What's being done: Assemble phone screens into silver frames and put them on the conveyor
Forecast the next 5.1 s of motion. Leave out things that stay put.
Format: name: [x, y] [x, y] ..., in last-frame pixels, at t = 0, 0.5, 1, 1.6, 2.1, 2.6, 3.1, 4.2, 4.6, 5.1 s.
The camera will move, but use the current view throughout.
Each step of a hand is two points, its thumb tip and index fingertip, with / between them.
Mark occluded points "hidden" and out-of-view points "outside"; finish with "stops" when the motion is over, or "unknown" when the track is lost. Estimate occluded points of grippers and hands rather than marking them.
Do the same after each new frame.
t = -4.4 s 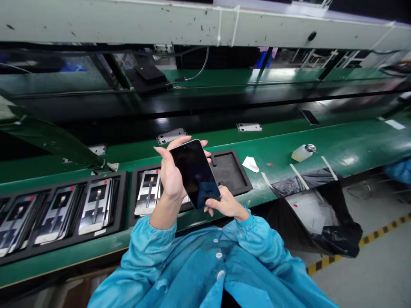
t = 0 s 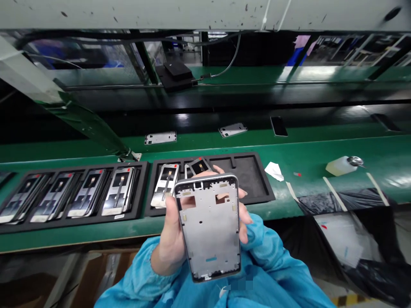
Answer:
silver phone frame: [209, 228] [212, 225] [201, 205] [238, 197] [257, 192] [240, 194] [231, 195] [195, 173] stops
black phone screen: hidden hidden [227, 165] [242, 169] [263, 170] [243, 164] [242, 162] [263, 175] [267, 170] [234, 187]
left hand: [169, 192]/[221, 168] [170, 190]/[239, 187] [167, 187]/[208, 160] unknown

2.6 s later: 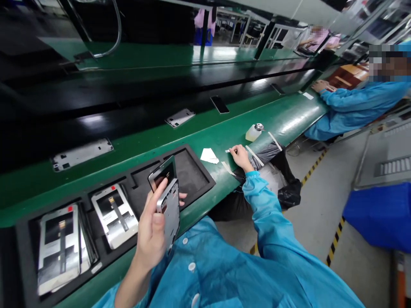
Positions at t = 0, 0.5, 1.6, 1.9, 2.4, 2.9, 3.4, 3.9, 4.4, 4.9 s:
silver phone frame: [170, 216] [147, 235] outside outside outside outside [23, 305] [91, 249] [118, 270] [141, 270]
black phone screen: [163, 178] [152, 183] [162, 206] [150, 210] [133, 237] [130, 236] [93, 235] [95, 236] [118, 270] [141, 270]
left hand: [157, 208]/[166, 180] [108, 219]/[164, 190] outside/[41, 179] outside unknown
right hand: [230, 150]/[231, 153] [229, 149]/[233, 152] [207, 189]/[173, 188] [187, 230]/[165, 192] [170, 256]/[141, 219] [169, 256]/[141, 218] [129, 251]/[118, 190] [133, 250]/[121, 201] [139, 197]/[120, 185] [122, 221]/[159, 218]

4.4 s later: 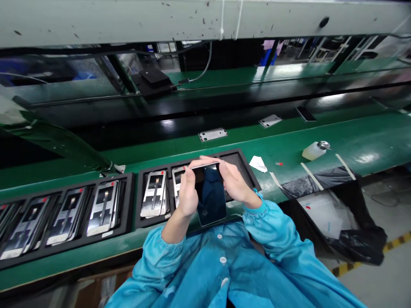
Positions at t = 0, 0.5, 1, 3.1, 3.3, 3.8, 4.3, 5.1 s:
silver phone frame: [210, 195] [220, 202] [208, 179] [294, 113] stops
silver phone frame: [270, 121] [270, 121] [270, 121] [270, 121] [329, 75] [302, 101] [173, 194] [201, 191]
black phone screen: [210, 195] [220, 202] [208, 179] [294, 113] stops
black phone screen: [179, 185] [179, 185] hidden hidden hidden hidden hidden [203, 165]
left hand: [184, 164]/[209, 167] [208, 176]/[219, 175] [181, 146]/[198, 150] [272, 106]/[266, 102] [286, 113]/[280, 106] [283, 118]/[274, 102] [145, 174]/[167, 166] [195, 195]/[201, 170]
right hand: [217, 165]/[200, 158] [215, 171]/[222, 187] [221, 176]/[214, 191] unknown

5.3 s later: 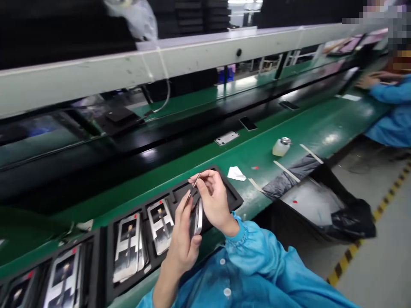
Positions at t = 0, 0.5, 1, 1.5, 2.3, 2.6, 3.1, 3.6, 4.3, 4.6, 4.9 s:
silver phone frame: [198, 217] [212, 204] [207, 211] [183, 229] [168, 191] [165, 193] [164, 197] [184, 201] [187, 205] [209, 219] [218, 219]
black phone screen: [191, 193] [206, 177] [217, 179] [247, 178] [219, 186] [224, 194] [205, 180] [192, 188] [188, 203] [209, 219] [217, 219]
left hand: [198, 237]/[190, 200] [203, 194]/[205, 177] [176, 188]/[211, 180] [137, 205]/[203, 179] [125, 175]/[148, 148] [121, 176]/[143, 149] [136, 188]/[147, 165] unknown
right hand: [197, 179]/[198, 178] [249, 159]/[250, 166] [252, 160]/[251, 165] [242, 186]/[223, 193] [228, 232]/[209, 194] [226, 235]/[207, 199] [211, 228]/[200, 186] [192, 227]/[186, 186] [191, 215]/[191, 182] [216, 179]/[206, 197] [210, 185]/[207, 199]

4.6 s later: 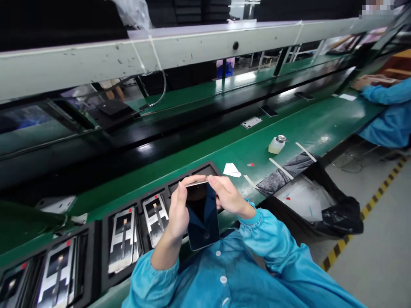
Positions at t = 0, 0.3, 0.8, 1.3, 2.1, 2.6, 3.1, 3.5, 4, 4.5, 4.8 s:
silver phone frame: [202, 215] [210, 214] [198, 184] [208, 159] [243, 108] [239, 129] stops
silver phone frame: [251, 122] [251, 122] [251, 122] [251, 122] [251, 122] [251, 122] [257, 117] [218, 121] [104, 274] [171, 246] [190, 226]
black phone screen: [202, 215] [210, 214] [198, 184] [208, 159] [243, 108] [239, 129] stops
black phone screen: [159, 220] [159, 220] [159, 220] [159, 220] [159, 220] [159, 220] [159, 220] [159, 220] [159, 220] [166, 221] [159, 206]
left hand: [180, 181]/[203, 183] [193, 184]/[205, 185] [176, 150]/[192, 155] [177, 132]/[194, 135] [226, 93]/[230, 97] [235, 107]/[229, 106] [266, 108]/[261, 105] [225, 96]/[219, 99] [22, 289]/[77, 237] [101, 254]/[141, 227] [146, 231]/[164, 204]
right hand: [209, 175]/[200, 193] [202, 181]/[201, 195] [213, 186]/[216, 202] [219, 174]/[220, 190] [223, 141]/[222, 155] [226, 138]/[224, 154] unknown

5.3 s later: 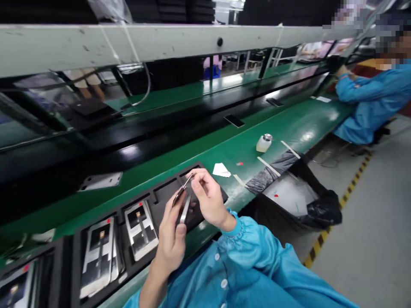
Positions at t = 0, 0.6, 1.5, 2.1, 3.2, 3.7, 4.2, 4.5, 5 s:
silver phone frame: [186, 210] [177, 233] [181, 240] [164, 209] [166, 202] [170, 210] [187, 228] [190, 225] [158, 203]
black phone screen: [182, 190] [173, 188] [208, 195] [210, 191] [161, 198] [148, 216] [175, 233] [186, 225] [157, 203]
left hand: [182, 222]/[182, 195] [131, 208]/[172, 181] [73, 233]/[137, 191] [72, 210]/[109, 180] [71, 224]/[103, 190] [110, 226]/[124, 194] [142, 204]/[176, 195] [169, 198]/[182, 197] [116, 172]/[142, 169]
right hand: [196, 178]/[196, 184] [242, 163]/[244, 166] [232, 196]/[199, 207] [221, 228]/[205, 201] [181, 249]/[165, 203] [165, 254]/[151, 215] [177, 189]/[172, 207] [166, 199]/[175, 209] [184, 205]/[192, 219]

